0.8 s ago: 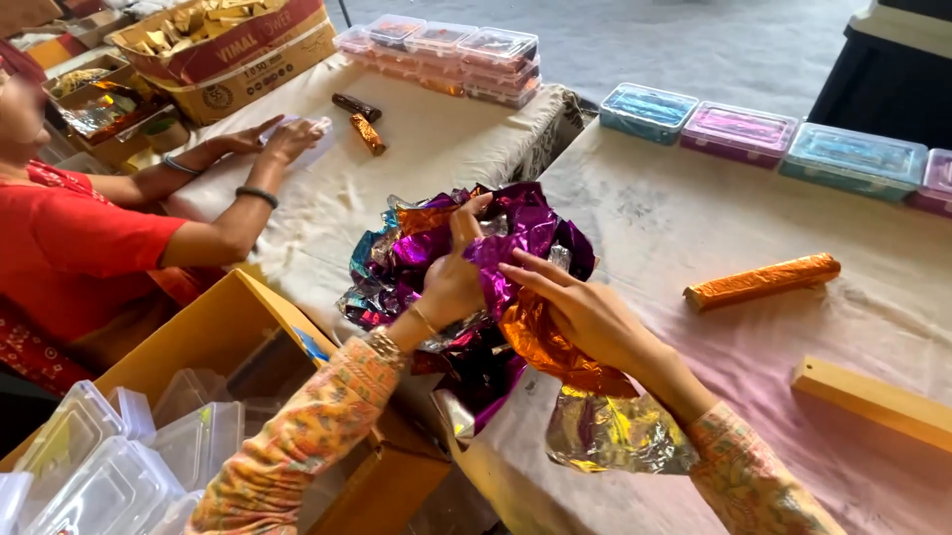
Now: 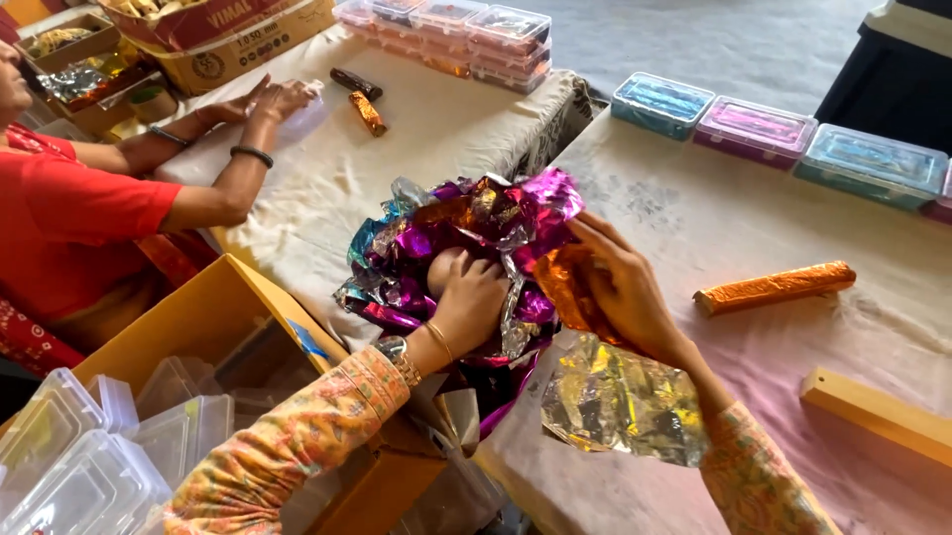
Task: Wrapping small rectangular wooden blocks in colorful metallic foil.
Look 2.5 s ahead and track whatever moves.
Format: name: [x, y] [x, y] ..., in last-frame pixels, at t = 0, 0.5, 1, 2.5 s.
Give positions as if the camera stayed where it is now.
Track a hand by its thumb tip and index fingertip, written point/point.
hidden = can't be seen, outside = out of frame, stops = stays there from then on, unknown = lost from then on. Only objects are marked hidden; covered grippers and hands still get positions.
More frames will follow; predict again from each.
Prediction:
orange and silver foil sheet: [602, 357] [577, 372] [547, 374] [910, 448]
left hand: [496, 299]/[502, 287] [465, 276]/[469, 252] [478, 262]/[457, 207] [598, 223]/[568, 213]
right hand: [585, 271]/[564, 224] [540, 307]/[511, 285] [519, 308]/[506, 299] [939, 326]/outside

